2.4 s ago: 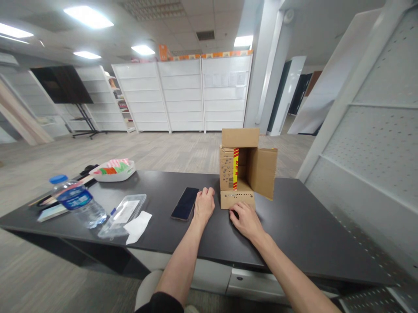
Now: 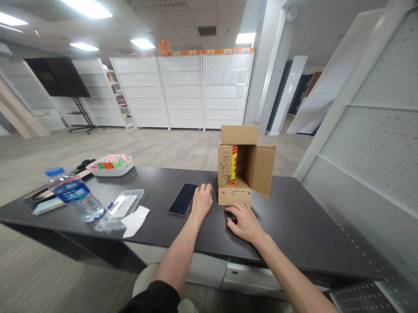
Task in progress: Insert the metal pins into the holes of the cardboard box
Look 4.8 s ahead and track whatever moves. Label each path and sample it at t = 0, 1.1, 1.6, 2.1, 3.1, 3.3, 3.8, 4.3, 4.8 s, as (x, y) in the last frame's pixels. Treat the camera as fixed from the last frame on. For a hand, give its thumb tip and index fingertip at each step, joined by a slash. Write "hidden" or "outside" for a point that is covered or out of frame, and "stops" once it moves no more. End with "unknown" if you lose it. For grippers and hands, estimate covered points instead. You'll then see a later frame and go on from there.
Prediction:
thin metal pin: hidden hidden hidden hidden (235, 201) (236, 198) (233, 191) stops
right hand: (230, 218)/(225, 212) (230, 218)/(225, 214) (228, 213)/(225, 213) (230, 209)/(226, 210) (237, 204)/(233, 202) (238, 201)/(234, 200) (237, 195)/(233, 191) stops

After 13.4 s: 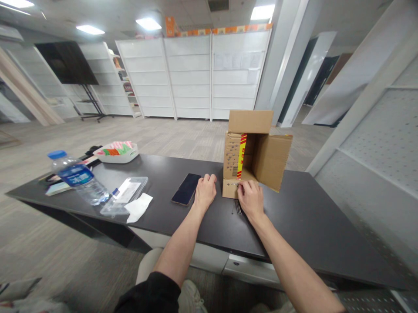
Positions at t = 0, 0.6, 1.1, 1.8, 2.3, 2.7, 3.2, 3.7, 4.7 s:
right hand: (242, 186)/(239, 185) (242, 186)/(239, 184) (239, 192)/(235, 188) (232, 204)/(229, 202) (229, 207)/(229, 206) (230, 208)/(230, 207) (232, 207)/(232, 206) (233, 211)/(232, 206) (234, 211)/(233, 207)

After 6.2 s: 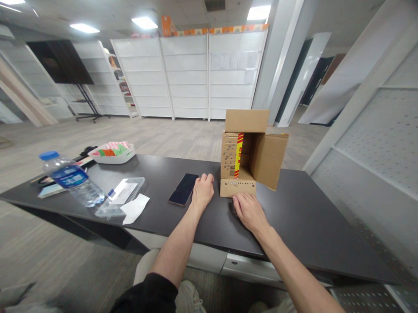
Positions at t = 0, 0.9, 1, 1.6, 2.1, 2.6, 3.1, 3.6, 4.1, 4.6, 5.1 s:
thin metal pin: hidden (235, 194) (235, 193) (244, 186) (243, 181) stops
right hand: (235, 198)/(234, 203) (235, 196)/(234, 196) (236, 195)/(234, 195) (244, 189)/(243, 187) (244, 184)/(242, 183) (245, 184)/(242, 183) (241, 185)/(238, 185) stops

